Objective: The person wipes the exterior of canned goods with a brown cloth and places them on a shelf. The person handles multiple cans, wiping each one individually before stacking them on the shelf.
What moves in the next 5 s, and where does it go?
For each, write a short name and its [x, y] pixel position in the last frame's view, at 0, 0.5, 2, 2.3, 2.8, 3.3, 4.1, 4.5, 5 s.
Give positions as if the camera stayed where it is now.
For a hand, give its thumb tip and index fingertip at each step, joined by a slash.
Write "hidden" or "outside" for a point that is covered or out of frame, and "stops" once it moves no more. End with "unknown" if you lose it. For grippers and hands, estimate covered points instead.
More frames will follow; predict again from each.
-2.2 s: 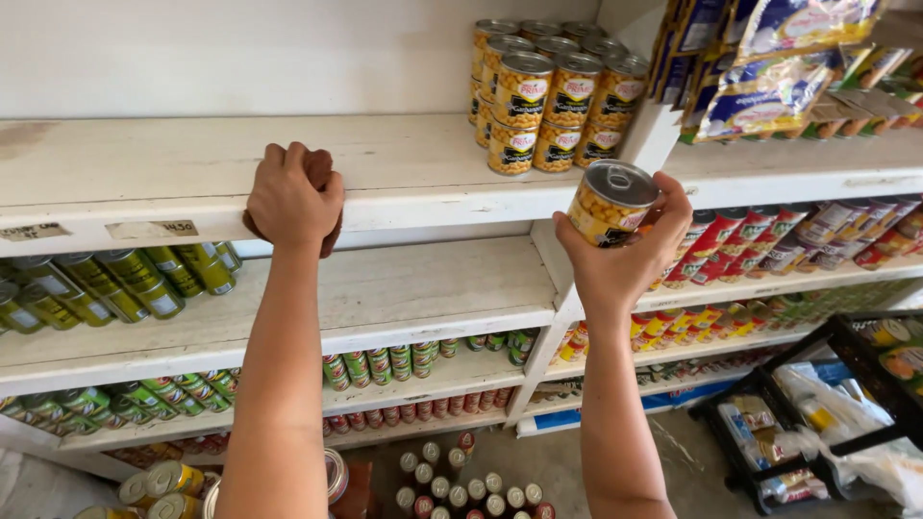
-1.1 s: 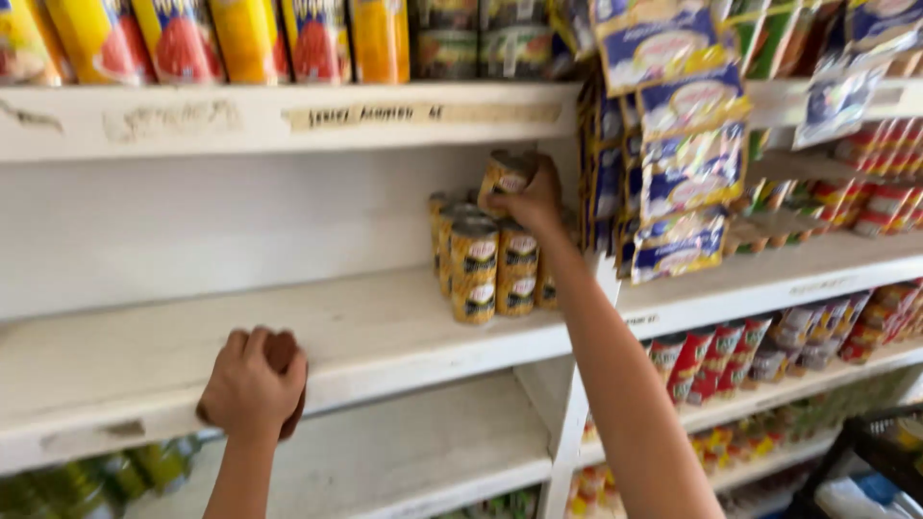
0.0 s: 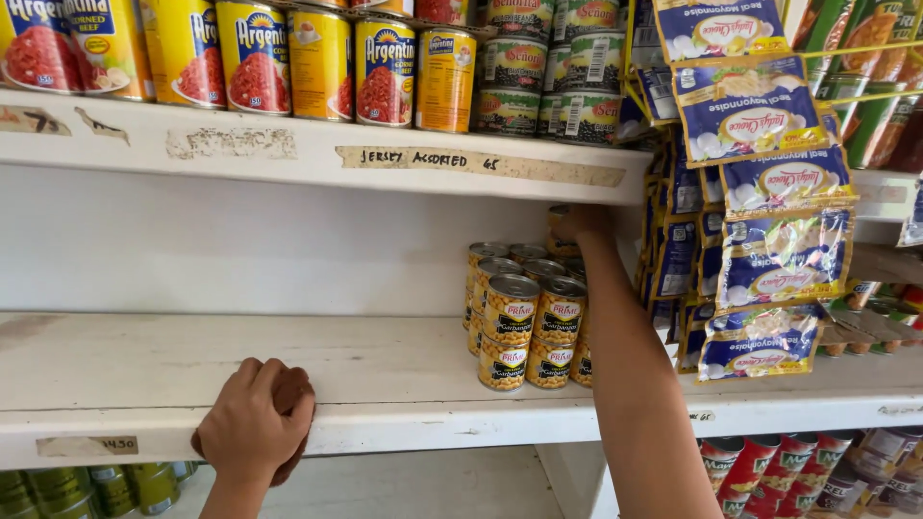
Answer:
brown cloth: [288, 407] [291, 408] hidden hidden outside outside hidden outside outside
right hand: [553, 236]/[572, 211] [567, 233]/[579, 209] outside outside outside outside outside outside outside

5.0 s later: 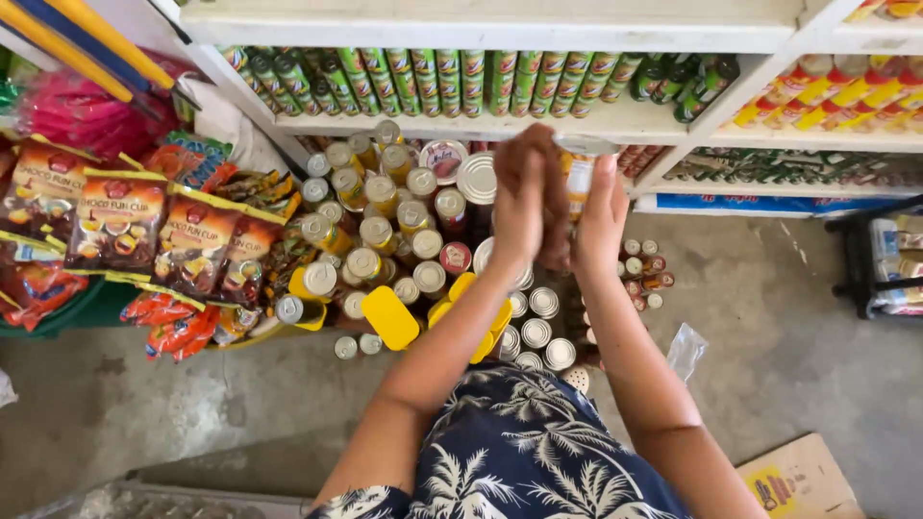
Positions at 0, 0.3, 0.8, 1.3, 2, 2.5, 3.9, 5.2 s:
brown cloth: [542, 187] [541, 182] [532, 185] [578, 194] [535, 202] [513, 210] [552, 218] [555, 230]
yellow-labelled chickpea can: [581, 176] [587, 191] [583, 187] [580, 203] [576, 225] [552, 206] [589, 211] [589, 211]
left hand: [542, 146]/[531, 151] [562, 137]/[554, 122] [551, 162]/[530, 141] [612, 207]/[569, 152] [541, 183]/[536, 163] [540, 214]/[500, 177] [552, 207]/[550, 173] [554, 231]/[556, 200]
right hand: [609, 158]/[583, 150] [635, 181]/[597, 181] [567, 193]/[598, 160] [593, 182]/[580, 184] [612, 208]/[593, 185] [556, 203]/[562, 188] [625, 198]/[604, 179] [596, 193]/[588, 188]

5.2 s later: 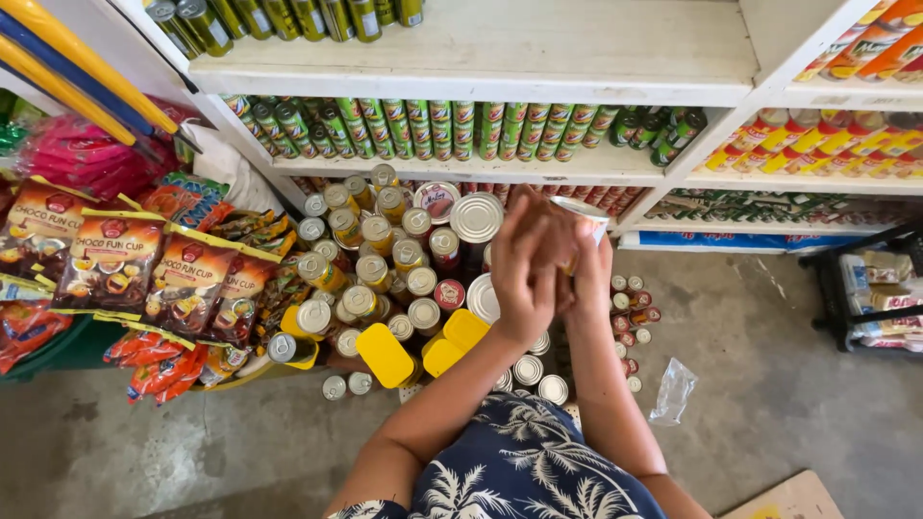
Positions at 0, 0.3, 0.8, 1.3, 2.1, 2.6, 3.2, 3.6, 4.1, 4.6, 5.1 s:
brown cloth: [548, 248] [561, 248] [573, 255] [551, 247] [553, 271] [591, 280] [570, 272] [570, 282] [567, 290] [567, 283] [562, 283]
yellow-labelled chickpea can: [578, 231] [596, 223] [601, 228] [582, 242] [614, 229] [616, 228] [608, 233] [611, 231] [619, 237] stops
left hand: [547, 249]/[548, 220] [568, 248]/[563, 214] [574, 255]/[580, 226] [558, 234]/[557, 202] [560, 248]/[555, 236] [615, 297]/[616, 277] [578, 273]/[566, 267] [587, 291]/[581, 283] [586, 289]/[584, 271] [584, 256]/[568, 247] [580, 254]/[576, 246]
right hand: [584, 214]/[576, 210] [597, 213]/[601, 206] [615, 219]/[600, 216] [620, 226]/[578, 214] [680, 226]/[625, 200] [649, 212]/[586, 212] [622, 217]/[591, 220] [636, 216]/[604, 212] [643, 218]/[622, 211] [651, 223]/[629, 211] [647, 217]/[620, 207]

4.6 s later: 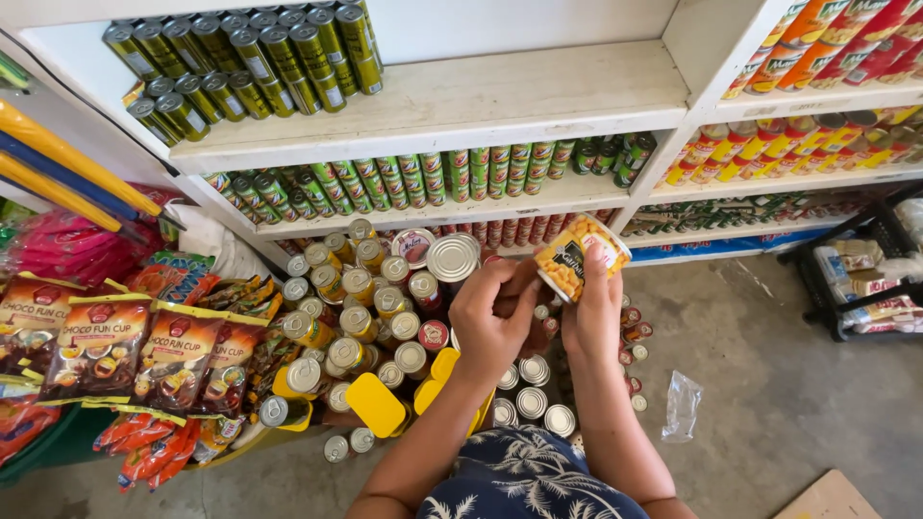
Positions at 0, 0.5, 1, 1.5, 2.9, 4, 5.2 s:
brown cloth: [528, 306] [524, 306] [515, 277] [561, 278] [539, 275] [530, 282] [516, 300]
yellow-labelled chickpea can: [581, 257] [578, 253] [574, 267] [574, 289] [560, 300] [563, 294] [565, 291]
left hand: [540, 278]/[523, 272] [537, 277]/[532, 270] [537, 255]/[521, 210] [561, 288]/[578, 263] [528, 291]/[556, 270] [547, 294]/[546, 277] [521, 299]/[519, 306]
right hand: [598, 241]/[580, 232] [595, 236]/[574, 230] [534, 277]/[589, 232] [542, 291]/[572, 254] [530, 317]/[561, 265] [538, 299]/[554, 267] [537, 303]/[557, 259]

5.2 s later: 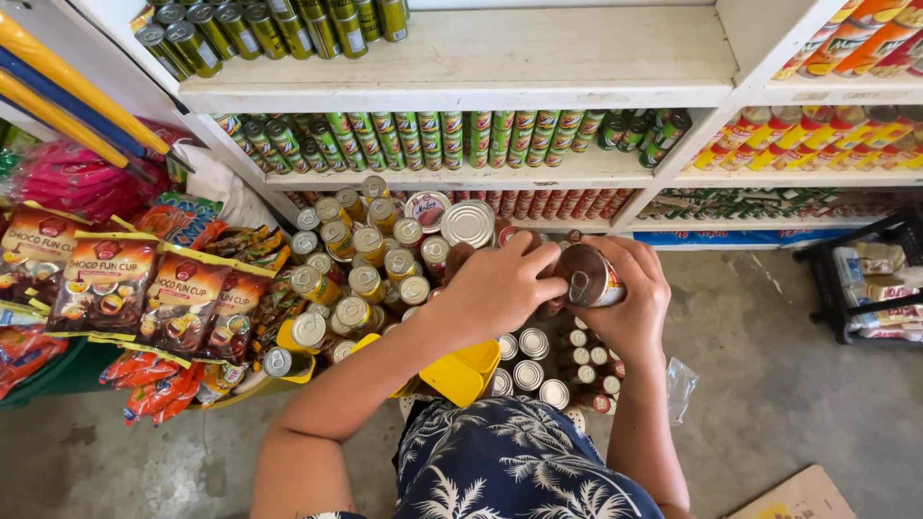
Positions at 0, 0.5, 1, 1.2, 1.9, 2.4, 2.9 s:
brown cloth: [541, 281] [482, 278] [580, 283] [574, 273] [576, 303] stops
yellow-labelled chickpea can: [593, 275] [620, 268] [620, 261] [631, 268] [633, 267] [624, 266] [623, 262]
left hand: [547, 281]/[544, 288] [473, 226]/[496, 203] [597, 309]/[605, 298] [580, 273]/[585, 262] [588, 314]/[588, 305] stops
right hand: [561, 286]/[589, 242] [590, 274]/[633, 244] [655, 248]/[590, 243] [665, 259]/[613, 250] [663, 254]/[625, 243] [649, 254]/[611, 241] [652, 245]/[611, 238]

